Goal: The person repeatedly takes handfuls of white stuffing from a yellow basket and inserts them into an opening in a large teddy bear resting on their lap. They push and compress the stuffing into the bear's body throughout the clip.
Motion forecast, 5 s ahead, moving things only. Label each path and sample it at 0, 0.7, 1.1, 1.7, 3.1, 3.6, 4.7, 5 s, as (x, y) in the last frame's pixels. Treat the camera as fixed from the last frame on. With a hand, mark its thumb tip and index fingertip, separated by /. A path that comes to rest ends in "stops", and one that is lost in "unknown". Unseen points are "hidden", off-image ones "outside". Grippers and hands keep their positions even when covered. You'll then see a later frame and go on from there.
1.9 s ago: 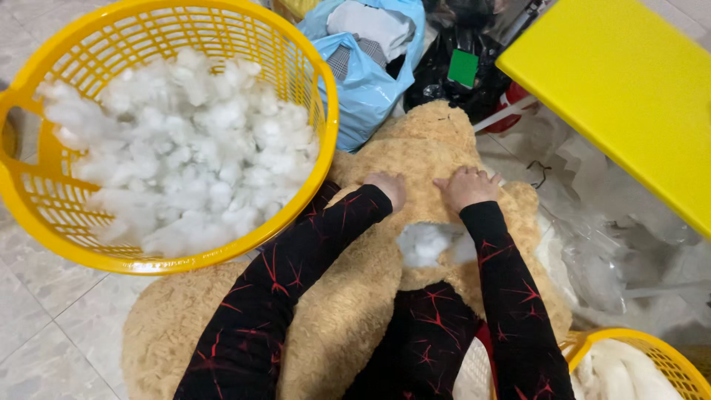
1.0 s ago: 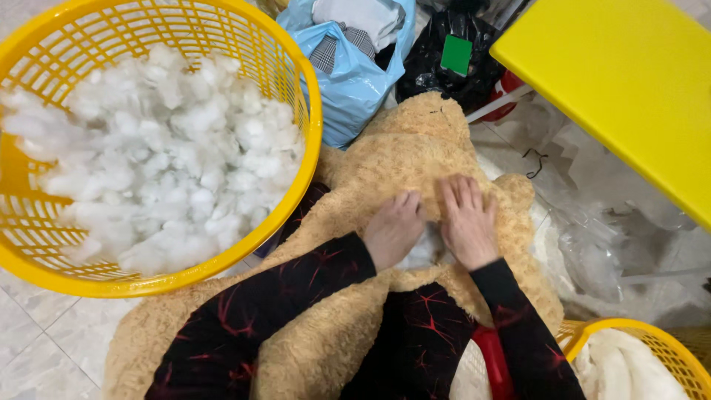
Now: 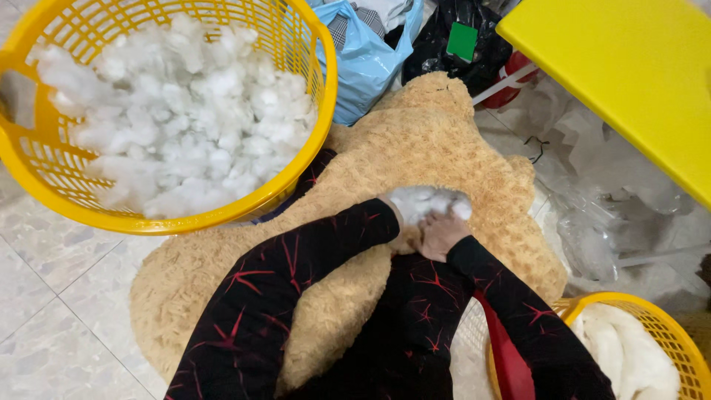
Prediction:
large tan teddy bear: (361, 193) (361, 202) (368, 206) (365, 203) (382, 193) (361, 192) (355, 192) (355, 192)
handful of white stuffing: hidden hidden hidden hidden hidden hidden (224, 142) (254, 116)
left hand: (412, 243)/(428, 228) (445, 227)/(443, 213) (490, 208)/(477, 202) (488, 201)/(495, 200) (437, 177)/(442, 155) (431, 184)/(419, 149) (216, 149)/(215, 152) (250, 119)/(253, 121)
right hand: (412, 239)/(422, 223) (438, 216)/(445, 202) (526, 213)/(524, 209) (522, 245)/(523, 256) (440, 218)/(441, 199) (436, 199)/(439, 195) (287, 142)/(287, 135) (296, 114)/(297, 81)

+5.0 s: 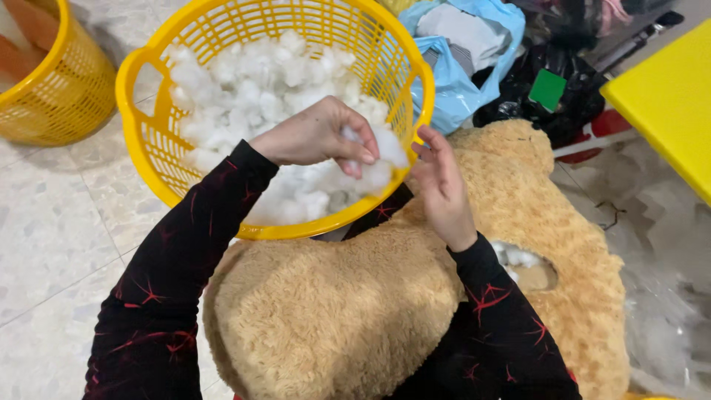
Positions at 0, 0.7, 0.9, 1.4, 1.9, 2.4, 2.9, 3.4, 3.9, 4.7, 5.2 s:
large tan teddy bear: (447, 242) (456, 256) (453, 252) (451, 243) (440, 243) (431, 240) (443, 235) (437, 243) (436, 234) (450, 237) (438, 246)
handful of white stuffing: (375, 156) (579, 305) (582, 301) (566, 282) (534, 268) hidden hidden hidden hidden hidden hidden
left hand: (372, 159)/(372, 160) (495, 292)/(508, 285) (525, 289)/(543, 268) (518, 288)/(527, 274) (483, 249)/(498, 203) (479, 248)/(447, 214) (501, 265)/(509, 255) (496, 303)/(492, 261) (455, 284)/(474, 239) (500, 254)/(514, 216) (481, 251)/(493, 209)
right hand: (421, 163)/(423, 126) (608, 302)/(607, 292) (610, 294)/(607, 282) (556, 290)/(569, 271) (531, 297)/(523, 283) (611, 311)/(603, 325) (560, 311)/(562, 286) (512, 280)/(520, 261) (467, 255)/(468, 237) (504, 272)/(510, 255) (508, 290)/(507, 254)

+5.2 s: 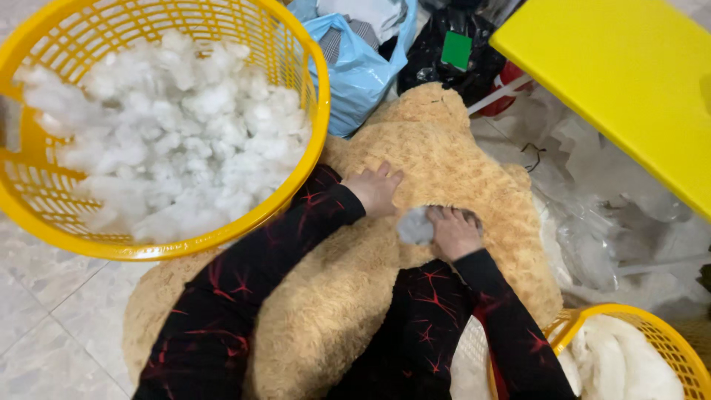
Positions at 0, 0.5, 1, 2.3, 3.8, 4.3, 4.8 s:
handful of white stuffing: hidden hidden (251, 118) (481, 225) hidden hidden hidden
left hand: (395, 212)/(400, 170) (266, 168)/(278, 145) (254, 127)/(253, 126) (455, 230)/(452, 214) (381, 175)/(391, 136) (202, 110)/(193, 75) (245, 130)/(250, 125)
right hand: (435, 244)/(429, 211) (366, 216)/(362, 191) (359, 208)/(360, 191) (489, 232)/(488, 225) (422, 209)/(430, 179) (240, 169)/(239, 147) (243, 166)/(245, 159)

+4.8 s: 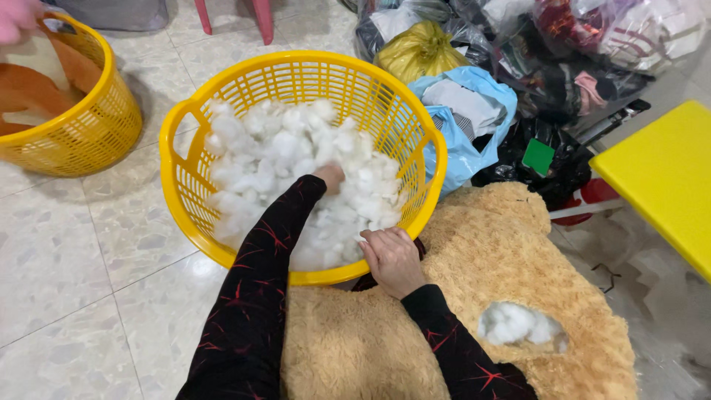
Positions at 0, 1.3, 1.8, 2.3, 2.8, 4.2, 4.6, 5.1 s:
large tan teddy bear: (442, 303) (442, 303) (442, 303) (442, 303) (436, 284) (443, 281) (445, 298) (455, 305)
handful of white stuffing: hidden (395, 190) (614, 349) (575, 346) (536, 328) (528, 311) hidden hidden
left hand: (335, 188)/(340, 184) (397, 185)/(376, 176) (596, 345)/(588, 337) (514, 308)/(509, 307) (466, 330)/(481, 306) (487, 336)/(492, 323) (513, 291)/(525, 285) (352, 193)/(354, 168)
right hand: (361, 244)/(363, 236) (438, 261)/(466, 223) (629, 350)/(624, 348) (626, 367)/(620, 369) (586, 362)/(589, 355) (525, 348)/(533, 330) (538, 354)/(551, 345) (390, 236)/(399, 213)

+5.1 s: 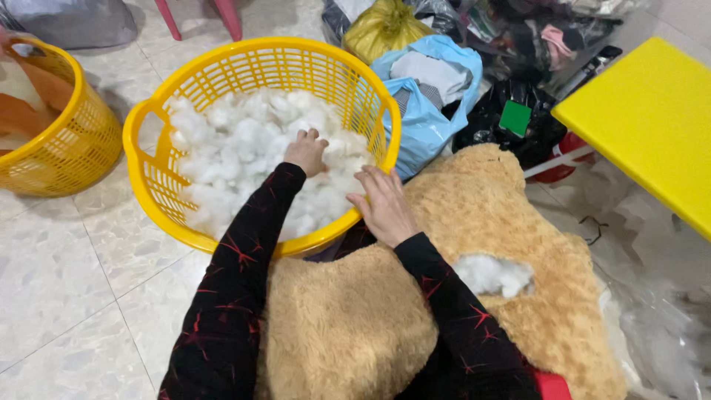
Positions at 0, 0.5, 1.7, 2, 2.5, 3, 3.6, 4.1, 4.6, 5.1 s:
handful of white stuffing: hidden (307, 128) (344, 161) (494, 218) (529, 272) (541, 274) (657, 282) (541, 272) (503, 275) (487, 277)
left hand: (326, 169)/(326, 145) (299, 147)/(302, 144) (300, 140)/(298, 131) (416, 189)/(417, 169) (468, 299)/(490, 278) (468, 272)/(472, 271) (486, 285)/(494, 260) (486, 265)/(487, 261) (488, 270)/(486, 260) (465, 264)/(465, 261)
right hand: (350, 197)/(358, 176) (346, 196)/(352, 184) (385, 178)/(378, 177) (539, 222)/(536, 211) (558, 287)/(554, 284) (570, 287)/(569, 284) (640, 303)/(649, 305) (562, 291)/(573, 285) (520, 296)/(532, 284) (512, 286)/(510, 274)

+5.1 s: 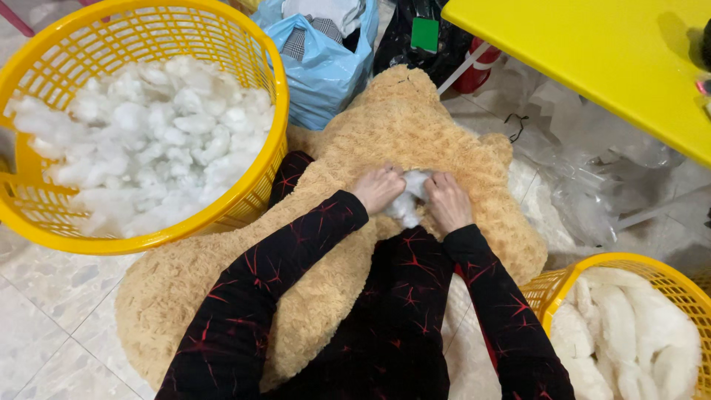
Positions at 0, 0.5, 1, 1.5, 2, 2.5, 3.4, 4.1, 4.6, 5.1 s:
handful of white stuffing: hidden hidden hidden (236, 145) (234, 103) (397, 168) (469, 187) (457, 183) (424, 171) (413, 182)
left hand: (390, 189)/(389, 187) (400, 218)/(400, 199) (321, 127)/(326, 121) (231, 136)/(231, 136) (205, 89)/(210, 90) (388, 142)/(396, 127) (404, 227)/(425, 205) (445, 182)/(438, 159) (404, 147)/(407, 142) (385, 226)/(391, 202)
right hand: (435, 196)/(430, 186) (406, 232)/(415, 198) (417, 218)/(430, 212) (373, 188)/(375, 163) (336, 162)/(339, 126) (411, 166)/(416, 145) (492, 178)/(512, 161) (470, 179)/(490, 164) (467, 182)/(466, 176) (402, 213)/(405, 193)

